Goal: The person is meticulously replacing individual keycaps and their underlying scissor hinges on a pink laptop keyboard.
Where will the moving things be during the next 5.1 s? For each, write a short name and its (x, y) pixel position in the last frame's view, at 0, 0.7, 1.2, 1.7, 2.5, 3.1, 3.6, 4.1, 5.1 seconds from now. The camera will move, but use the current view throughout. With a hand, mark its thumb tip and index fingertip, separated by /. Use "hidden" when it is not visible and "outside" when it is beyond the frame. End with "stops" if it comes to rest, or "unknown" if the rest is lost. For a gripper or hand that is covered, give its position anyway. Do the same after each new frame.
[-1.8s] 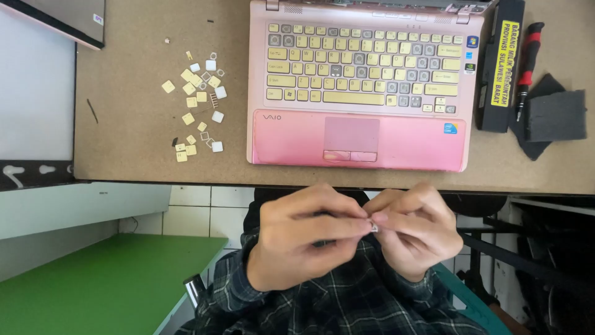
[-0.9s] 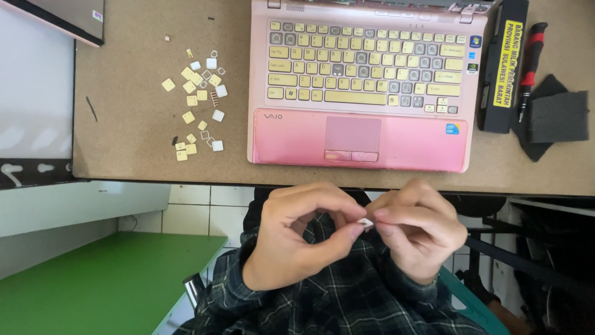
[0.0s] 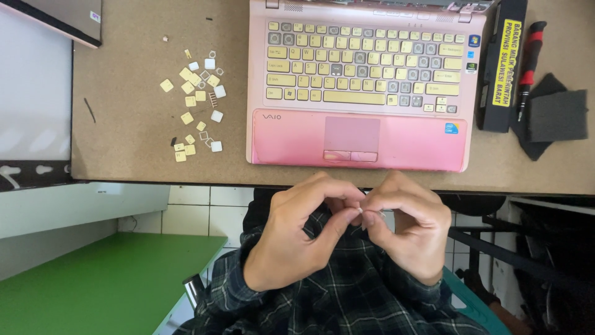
white square scissor hinge frame: (359, 209) (368, 203) hidden hidden hidden (342, 183) (347, 183) (349, 183) (357, 181)
yellow keycap with white underside: hidden (385, 210) hidden hidden hidden (361, 190) hidden hidden (374, 189)
left hand: (356, 208)/(362, 202) (366, 208)/(357, 190) (357, 196)/(361, 197) (349, 186)/(361, 180) (340, 186)/(347, 184) (340, 185)/(342, 165) (343, 185)/(345, 167) (342, 184)/(345, 171) (360, 180)/(362, 167)
right hand: (362, 211)/(361, 209) (367, 206)/(369, 205) (364, 201)/(365, 197) (358, 186)/(359, 186) (345, 185)/(348, 185) (346, 179)/(345, 180) (349, 181)/(351, 177) (349, 181)/(352, 179) (358, 179)/(363, 183)

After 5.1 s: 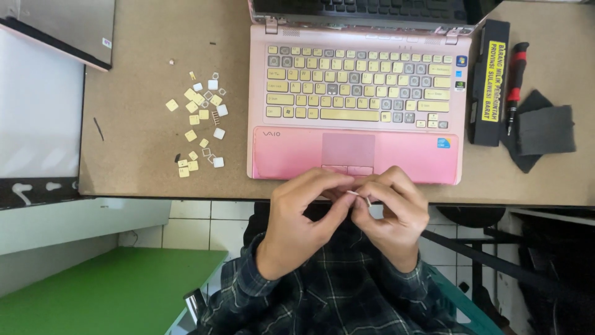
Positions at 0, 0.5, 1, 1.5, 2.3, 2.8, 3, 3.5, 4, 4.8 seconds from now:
white square scissor hinge frame: (352, 193) (351, 187) (351, 187) (351, 187) (197, 153) (220, 155) (253, 153) (307, 141) (308, 143) (331, 135)
yellow keycap with white underside: (368, 200) hidden hidden hidden hidden (224, 162) stops
left hand: (354, 192)/(356, 179) (341, 181)/(346, 188) (345, 186)/(350, 188) (339, 181)/(346, 191) (194, 152)/(195, 149) (220, 158)/(215, 149) (253, 157)/(240, 143) (295, 142)/(300, 139) (293, 141)/(303, 150) (328, 141)/(325, 138)
right hand: (354, 190)/(359, 194) (352, 183)/(356, 183) (350, 186)/(352, 181) (355, 180)/(352, 178) (227, 163)/(225, 162) (240, 152)/(218, 142) (266, 161)/(259, 157) (314, 133)/(310, 138) (314, 134)/(309, 143) (335, 134)/(332, 138)

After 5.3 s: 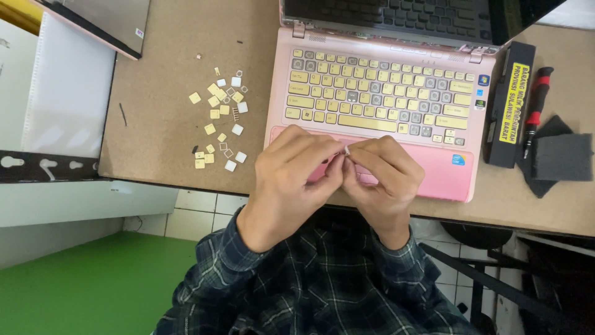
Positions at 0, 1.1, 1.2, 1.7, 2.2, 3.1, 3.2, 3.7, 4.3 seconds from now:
white square scissor hinge frame: (347, 150) (354, 165) (355, 161) (371, 152) (317, 168) (321, 176) (323, 176) (363, 174) (399, 195)
small white inner hinge ring: hidden hidden hidden hidden (241, 132) (248, 149) stops
left hand: (339, 151)/(344, 147) (349, 171)/(351, 165) (351, 167)/(352, 161) (377, 160)/(376, 158) (238, 136)/(241, 132) (234, 133)/(242, 130) (258, 142)/(260, 135) (359, 178)/(370, 173) (394, 198)/(399, 198)
right hand: (345, 153)/(345, 155) (355, 167)/(350, 168) (358, 164)/(352, 167) (373, 154)/(367, 158) (320, 163)/(316, 171) (319, 176)/(318, 180) (320, 176)/(320, 178) (361, 175)/(361, 179) (409, 194)/(393, 187)

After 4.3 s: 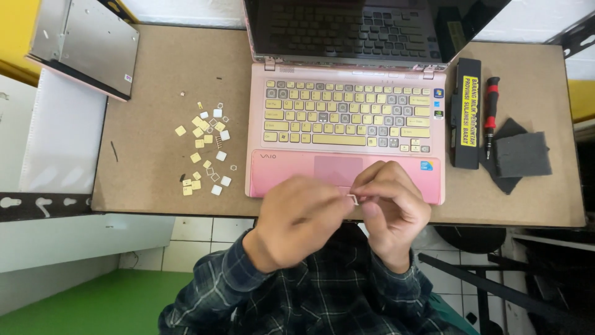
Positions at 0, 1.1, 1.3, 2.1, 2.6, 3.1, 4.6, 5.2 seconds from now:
white square scissor hinge frame: (352, 199) (327, 192) (324, 198) (339, 218) (328, 221) (300, 211) (392, 151) (379, 149)
yellow keycap with white underside: (226, 181) (223, 180) (236, 184) (326, 205) (317, 222) (301, 212) (216, 149) (223, 149)
left hand: (344, 201)/(349, 200) (228, 186)/(228, 181) (229, 184)/(227, 181) (320, 217)/(326, 209) (310, 219)/(319, 216) (297, 216)/(301, 209) (208, 147)/(211, 142) (215, 139)/(216, 136)
right hand: (363, 197)/(352, 193) (331, 188)/(328, 184) (330, 191)/(321, 190) (341, 216)/(343, 211) (332, 219)/(332, 211) (304, 206)/(303, 199) (393, 155)/(390, 151) (384, 150)/(381, 146)

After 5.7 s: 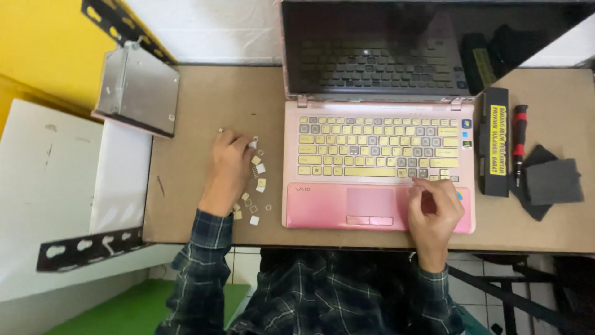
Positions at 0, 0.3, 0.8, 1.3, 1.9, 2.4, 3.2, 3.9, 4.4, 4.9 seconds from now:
yellow keycap with white underside: (253, 144) (242, 140) (343, 177) (362, 198) (275, 164) (228, 146) stops
small yellow function keycap: (241, 150) (241, 150) (241, 150) (241, 150) (241, 150) (241, 150) (241, 150) (260, 154) (325, 194) (314, 198)
left hand: (250, 148)/(251, 142) (244, 139)/(244, 139) (337, 183)/(337, 190) (362, 205)/(360, 214) (250, 168)/(253, 163) (220, 155)/(222, 148) (239, 162)/(241, 157) (262, 160)/(252, 137) (322, 199)/(332, 189) (323, 202)/(314, 200)

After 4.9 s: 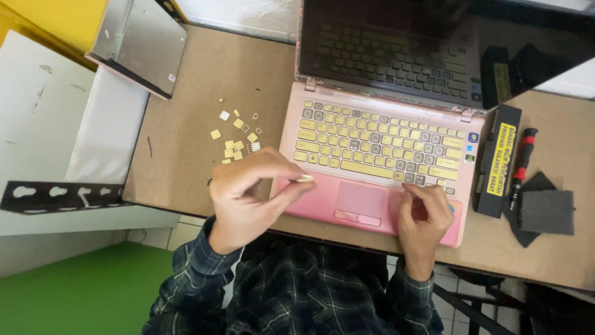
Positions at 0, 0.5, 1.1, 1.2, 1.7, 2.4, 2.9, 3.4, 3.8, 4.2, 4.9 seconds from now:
small yellow function keycap: (305, 179) (220, 145) (270, 153) (287, 158) (385, 167) (391, 123) (391, 122) hidden hidden hidden hidden
left hand: (313, 184)/(304, 179) (228, 147)/(214, 151) (269, 155)/(267, 145) (284, 161)/(284, 150) (380, 174)/(392, 170) (387, 129)/(390, 124) (380, 125)/(387, 123) (379, 131)/(387, 127) (378, 128)/(387, 123) (386, 126)/(387, 126) (369, 129)/(387, 126)
right hand: (408, 191)/(404, 184) (262, 197)/(257, 192) (276, 181)/(272, 168) (314, 174)/(306, 161) (388, 167)/(387, 160) (419, 138)/(414, 129) (411, 139)/(402, 134) (405, 140)/(395, 128) (405, 137)/(394, 127) (402, 135)/(394, 126) (407, 135)/(396, 130)

